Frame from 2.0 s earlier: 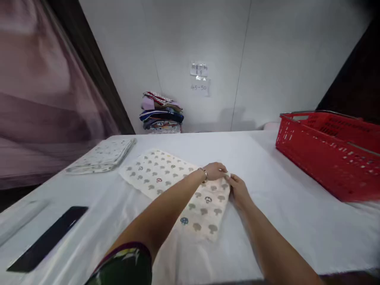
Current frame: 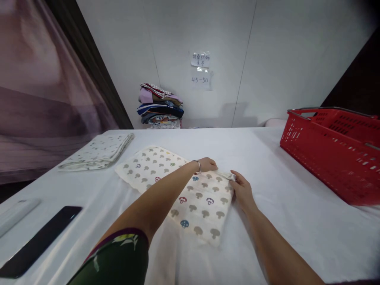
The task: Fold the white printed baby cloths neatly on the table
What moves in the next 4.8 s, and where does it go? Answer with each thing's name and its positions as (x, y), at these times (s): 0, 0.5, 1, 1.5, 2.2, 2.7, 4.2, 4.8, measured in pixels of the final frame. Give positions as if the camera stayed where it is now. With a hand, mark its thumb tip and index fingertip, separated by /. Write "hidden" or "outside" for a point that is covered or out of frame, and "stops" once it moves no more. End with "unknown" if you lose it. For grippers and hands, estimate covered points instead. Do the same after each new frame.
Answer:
left hand: (217, 170)/(215, 171) (216, 175)/(218, 171) (225, 179)/(226, 177) (227, 178)/(226, 177) (227, 175)/(228, 176) (229, 177)/(229, 178) (236, 177)/(237, 170) (222, 169)/(221, 161)

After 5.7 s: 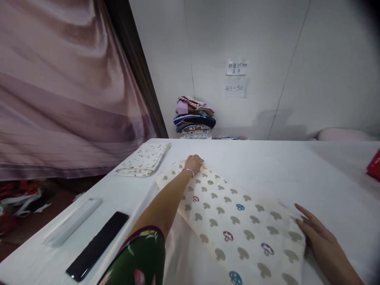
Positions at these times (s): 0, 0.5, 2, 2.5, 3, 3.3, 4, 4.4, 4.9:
cream mushroom-print baby cloth: (223, 213) (223, 213) (220, 213) (217, 210) (219, 222) (216, 227) stops
left hand: (201, 164)/(204, 164) (203, 162)/(203, 164) (217, 222)/(216, 202) outside outside outside (265, 222)/(267, 220) (265, 219)/(267, 222) (275, 226)/(273, 221)
right hand: (297, 217)/(296, 205) (298, 217)/(298, 207) (295, 218)/(294, 204) (294, 217)/(292, 203) (299, 235)/(296, 216) (305, 251)/(297, 238) (308, 257)/(301, 243) (312, 261)/(300, 249) (308, 254)/(299, 237)

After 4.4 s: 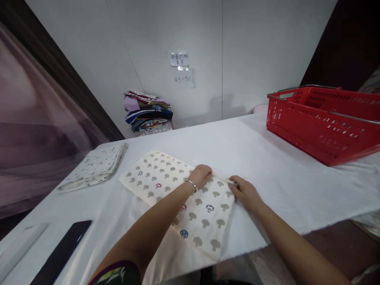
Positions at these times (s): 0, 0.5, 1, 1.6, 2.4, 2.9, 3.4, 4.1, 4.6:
left hand: (211, 175)/(212, 177) (217, 177)/(217, 175) (216, 176)/(215, 175) (178, 164)/(182, 163) (170, 159)/(174, 158) (171, 157)/(174, 158) (170, 159)/(172, 160) (171, 158)/(172, 153) (179, 165)/(177, 160)

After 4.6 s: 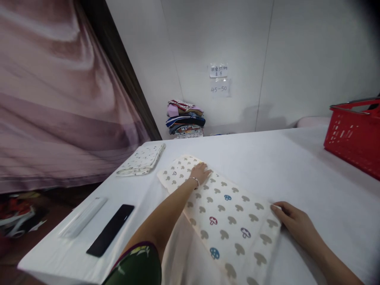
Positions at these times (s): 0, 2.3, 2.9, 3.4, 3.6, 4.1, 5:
cream mushroom-print baby cloth: (213, 205) (189, 193) (189, 192) (188, 191) (189, 191) (190, 187) (189, 187)
left hand: (211, 172)/(209, 166) (162, 183)/(165, 183) (158, 182)/(160, 186) (160, 183)/(158, 189) (160, 183)/(158, 189) (157, 180)/(156, 183) (186, 218)/(187, 218)

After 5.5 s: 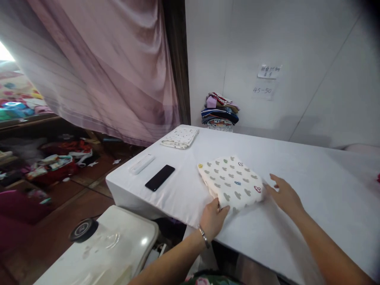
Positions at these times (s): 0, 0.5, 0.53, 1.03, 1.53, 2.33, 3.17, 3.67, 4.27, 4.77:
cream mushroom-print baby cloth: (230, 181) (231, 182) (231, 182) (230, 181) (226, 184) (231, 182) (226, 185) (235, 171) (239, 183) (238, 184)
left hand: (227, 207)/(225, 206) (227, 208)/(223, 210) (227, 208)/(224, 210) (225, 210)/(223, 210) (221, 175)/(211, 167) (216, 163)/(211, 161) (214, 162)/(213, 171) (220, 153)/(218, 154) (215, 184)/(218, 179) (206, 191)/(207, 188)
right hand: (264, 186)/(265, 176) (220, 188)/(221, 177) (219, 188)/(221, 177) (207, 180)/(209, 170) (228, 173)/(226, 166) (267, 192)/(272, 186) unknown

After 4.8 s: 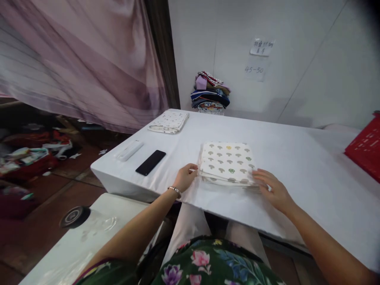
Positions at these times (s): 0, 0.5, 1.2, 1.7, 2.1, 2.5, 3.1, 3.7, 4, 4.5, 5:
left hand: (197, 172)/(198, 169) (204, 169)/(201, 170) (203, 169)/(200, 167) (208, 174)/(203, 177) (205, 172)/(204, 172) (208, 168)/(205, 169) (207, 170)/(199, 164) (216, 182)/(222, 172) (213, 173)/(218, 164) (216, 169)/(220, 162) (216, 178)/(220, 166)
right hand: (257, 185)/(252, 179) (208, 174)/(206, 169) (213, 164)/(212, 165) (214, 164)/(210, 164) (211, 174)/(207, 175) (233, 177)/(225, 166) (263, 181)/(256, 172) (258, 186)/(251, 175) (260, 178)/(253, 169) (259, 186)/(254, 184) (253, 181)/(249, 180)

